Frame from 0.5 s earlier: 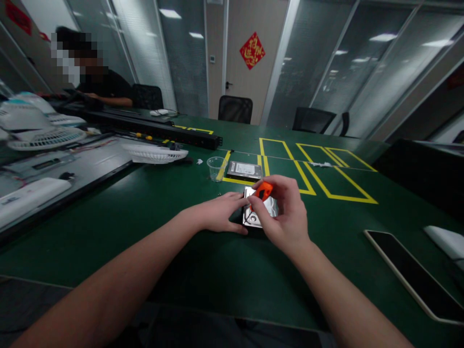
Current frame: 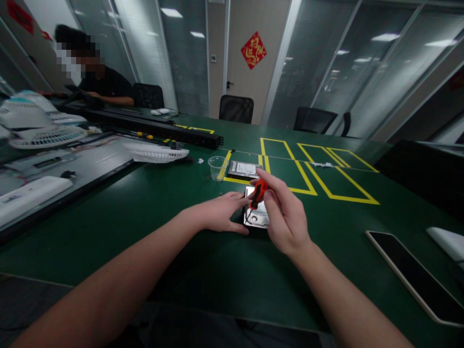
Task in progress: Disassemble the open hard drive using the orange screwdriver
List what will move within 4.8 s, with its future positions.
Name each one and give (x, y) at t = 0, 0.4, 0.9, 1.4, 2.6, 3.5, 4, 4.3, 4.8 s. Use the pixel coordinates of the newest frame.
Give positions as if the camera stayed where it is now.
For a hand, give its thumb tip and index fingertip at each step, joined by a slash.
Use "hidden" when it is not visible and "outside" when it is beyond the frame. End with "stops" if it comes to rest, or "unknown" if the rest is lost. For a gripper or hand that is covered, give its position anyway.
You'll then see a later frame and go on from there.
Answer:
right hand: (264, 194)/(251, 170) (260, 195)/(255, 180) (252, 198)/(253, 182) (263, 195)/(250, 173) (253, 197)/(253, 182) (267, 194)/(253, 168) (258, 195)/(256, 180) (256, 197)/(252, 178) (262, 195)/(251, 173)

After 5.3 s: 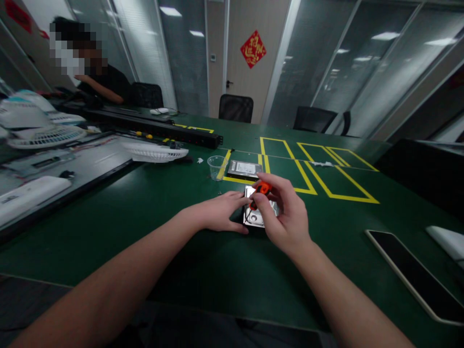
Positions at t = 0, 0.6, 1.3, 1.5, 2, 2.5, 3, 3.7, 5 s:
right hand: (256, 195)/(251, 176) (255, 195)/(255, 178) (263, 195)/(255, 176) (258, 195)/(258, 180) (260, 195)/(251, 176) (259, 194)/(255, 179) (251, 197)/(257, 183) (266, 193)/(253, 177) (265, 194)/(256, 178)

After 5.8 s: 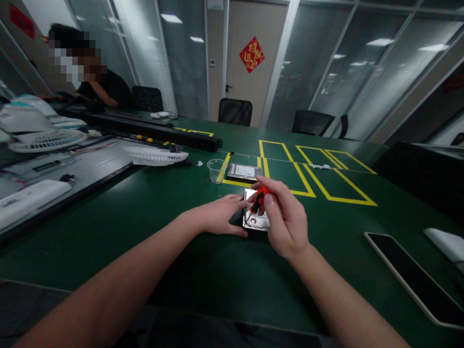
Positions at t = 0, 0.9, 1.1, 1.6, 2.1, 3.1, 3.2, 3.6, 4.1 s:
right hand: (265, 198)/(252, 179) (265, 198)/(252, 179) (264, 198)/(251, 178) (260, 199)/(250, 180) (252, 201)/(250, 182) (260, 199)/(251, 177) (264, 199)/(251, 177) (260, 199)/(253, 183) (254, 201)/(253, 188)

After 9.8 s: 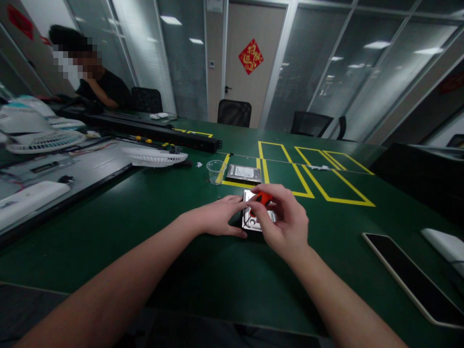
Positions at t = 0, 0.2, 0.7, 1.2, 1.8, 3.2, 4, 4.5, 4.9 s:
right hand: (251, 204)/(252, 191) (265, 201)/(250, 186) (257, 202)/(254, 190) (253, 203)/(250, 190) (260, 202)/(253, 192) (257, 202)/(250, 190) (261, 202)/(249, 187) (258, 201)/(250, 190) (247, 204)/(252, 194)

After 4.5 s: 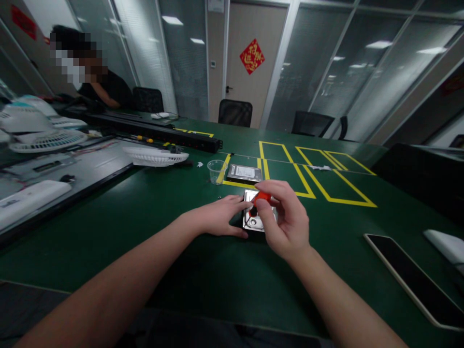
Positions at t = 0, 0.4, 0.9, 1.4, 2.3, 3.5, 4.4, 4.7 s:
right hand: (259, 201)/(252, 190) (249, 204)/(254, 194) (268, 202)/(250, 182) (255, 202)/(251, 193) (260, 202)/(249, 183) (256, 203)/(245, 181) (251, 205)/(242, 190) (262, 203)/(244, 185)

